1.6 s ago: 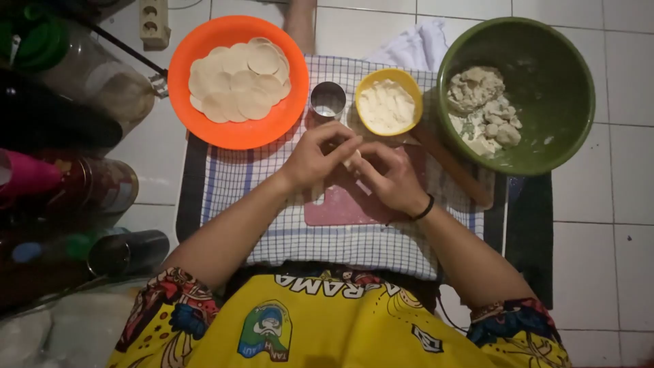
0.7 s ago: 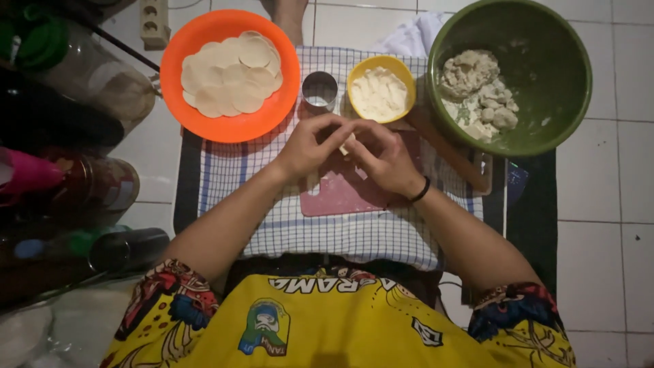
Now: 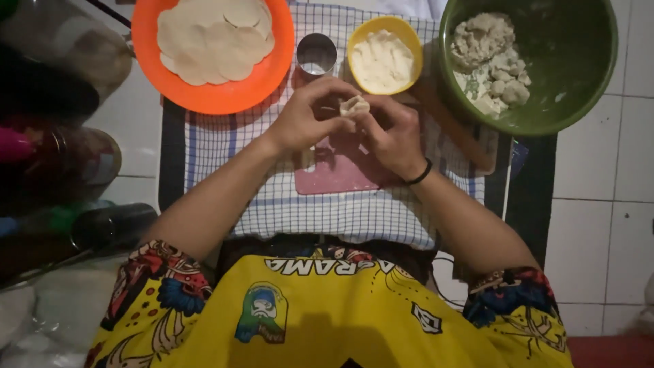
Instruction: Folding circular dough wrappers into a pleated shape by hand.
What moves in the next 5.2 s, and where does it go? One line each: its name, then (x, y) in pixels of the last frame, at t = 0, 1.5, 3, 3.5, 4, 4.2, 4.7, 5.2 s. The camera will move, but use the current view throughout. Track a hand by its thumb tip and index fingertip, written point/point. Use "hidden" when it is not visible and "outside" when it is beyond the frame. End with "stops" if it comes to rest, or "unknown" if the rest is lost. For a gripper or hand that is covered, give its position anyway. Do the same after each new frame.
left hand: (359, 127)/(360, 93) (364, 124)/(363, 104) (361, 123)/(365, 102) (362, 119)/(362, 101) (358, 115)/(357, 105) (359, 114)/(357, 104) (363, 96)/(367, 80) (358, 105)/(356, 95)
right hand: (355, 114)/(356, 103) (358, 110)/(360, 92) (362, 106)/(369, 89) (362, 108)/(361, 101) (360, 109)/(359, 103) (357, 108)/(357, 99) (347, 117)/(359, 81) (347, 117)/(350, 85)

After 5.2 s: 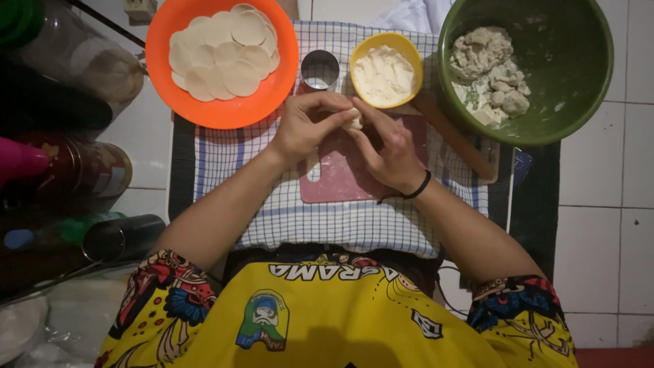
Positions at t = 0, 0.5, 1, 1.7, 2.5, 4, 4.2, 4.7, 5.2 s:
right hand: (346, 131)/(349, 100) (347, 131)/(352, 93) (342, 136)/(350, 95) (351, 131)/(358, 89) (350, 133)/(354, 92) (352, 125)/(353, 115) (352, 125)/(355, 118) (351, 127)/(349, 124) (350, 129)/(350, 123)

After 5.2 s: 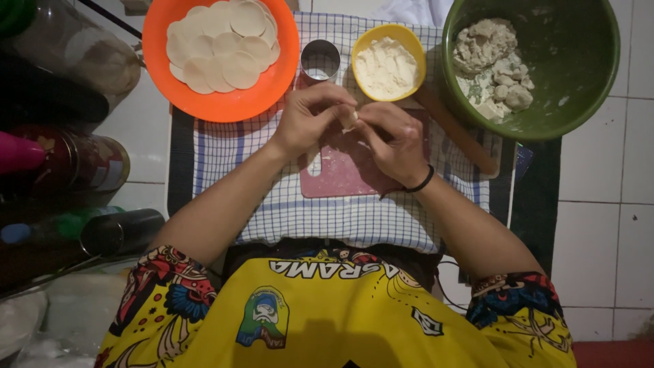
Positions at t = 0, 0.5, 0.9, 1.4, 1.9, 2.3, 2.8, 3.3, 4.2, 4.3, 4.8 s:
small folded dough wrapper: (348, 119) (349, 113) (350, 113) (352, 114) (351, 114) (358, 112) (361, 116) (360, 115) (361, 109) (362, 117) (360, 121)
left hand: (356, 109)/(359, 103) (354, 102)/(352, 94) (358, 121)/(355, 109) (363, 125)/(358, 110) (365, 125)/(359, 106) (355, 122)/(365, 102) (361, 119)/(356, 109) (360, 121)/(353, 112) (356, 115)/(366, 98) stops
right hand: (353, 122)/(354, 117) (350, 120)/(353, 110) (355, 117)/(355, 108) (358, 116)/(355, 108) (359, 117)/(356, 109) (367, 113)/(363, 105) (350, 121)/(361, 97) (351, 120)/(360, 99) (360, 113)/(361, 104) (365, 115)/(363, 115) (362, 115)/(369, 139)

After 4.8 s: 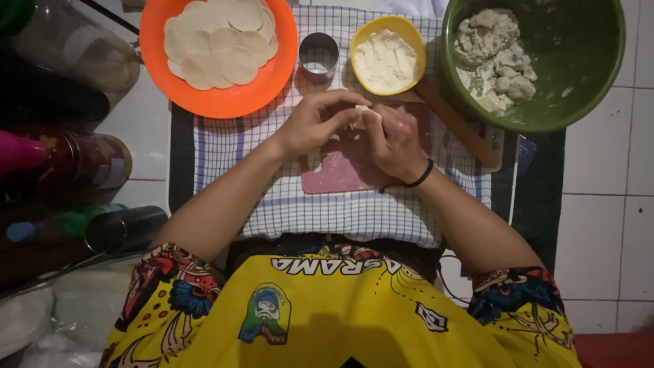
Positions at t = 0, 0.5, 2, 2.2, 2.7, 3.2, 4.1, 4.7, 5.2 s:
small folded dough wrapper: (363, 116) (362, 116) (377, 113) (378, 111) (373, 118) (372, 120) stops
left hand: (356, 112)/(366, 100) (361, 122)/(369, 101) (367, 124)/(376, 102) (368, 122)/(377, 103) (371, 131)/(373, 108) (373, 132)/(372, 115) stops
right hand: (365, 110)/(372, 134) (374, 106)/(380, 139) (371, 106)/(375, 128) (365, 110)/(377, 128) (369, 115)/(381, 136) (367, 118)/(380, 138) (364, 135)/(361, 138) (360, 136)/(361, 127) (357, 139)/(358, 122)

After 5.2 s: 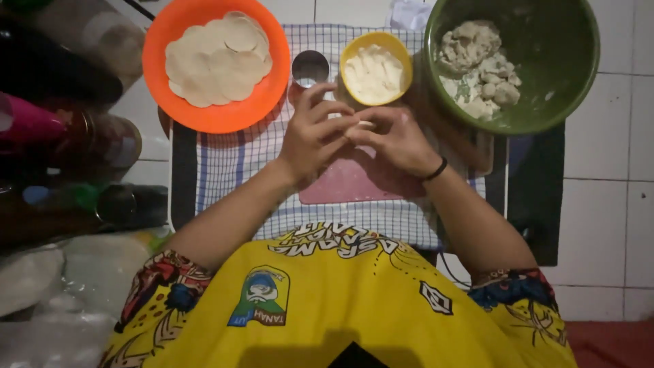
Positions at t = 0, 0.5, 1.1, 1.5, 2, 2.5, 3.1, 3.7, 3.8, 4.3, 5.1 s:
small folded dough wrapper: (364, 125) (363, 126) (366, 131) (362, 130) (364, 130) (366, 129) (369, 137) (371, 138) (371, 137) (363, 128) (367, 126)
left hand: (358, 131)/(360, 119) (355, 137)/(359, 119) (356, 139)/(359, 126) (350, 139)/(352, 126) (349, 137)/(352, 129) (351, 137)/(357, 122) (359, 148)/(362, 129) (360, 148)/(360, 134) (361, 149)/(361, 131) (358, 145)/(355, 120) (354, 129)/(358, 124)
right hand: (347, 140)/(348, 124) (349, 140)/(352, 121) (352, 144)/(361, 148) (350, 146)/(348, 137) (351, 141)/(351, 142) (350, 140)/(355, 142) (350, 144)/(355, 148) (352, 148)/(361, 157) (354, 145)/(365, 157) (355, 142)/(363, 144) (351, 141)/(352, 145)

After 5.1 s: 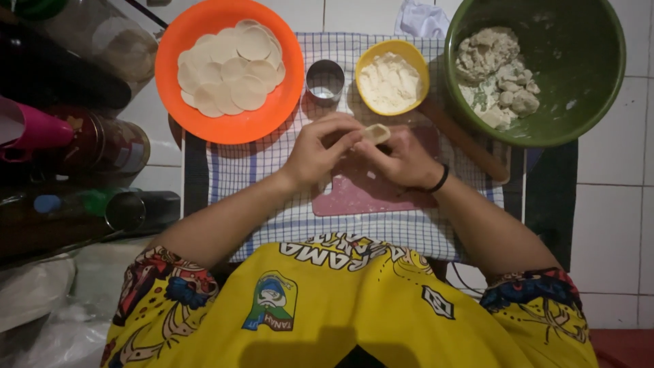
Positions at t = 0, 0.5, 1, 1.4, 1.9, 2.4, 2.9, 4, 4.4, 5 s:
small folded dough wrapper: (374, 134) (372, 127) (361, 138) (361, 138) (362, 137) (360, 134) (353, 138) (359, 127) (352, 132) (351, 136)
left hand: (361, 137)/(365, 132) (360, 132)/(362, 134) (361, 140)/(358, 144) (360, 141)/(357, 143) (363, 142)/(362, 141) (360, 140)/(360, 139) (362, 138)/(358, 139) (358, 121)/(362, 123) (361, 127)/(361, 129) (355, 136)/(355, 131)
right hand: (359, 148)/(359, 152) (358, 143)/(367, 157) (350, 157)/(361, 162) (353, 154)/(362, 166) (352, 154)/(366, 169) (355, 149)/(364, 159) (349, 165)/(367, 167) (365, 132)/(365, 142) (357, 140)/(355, 143) (356, 151)/(359, 147)

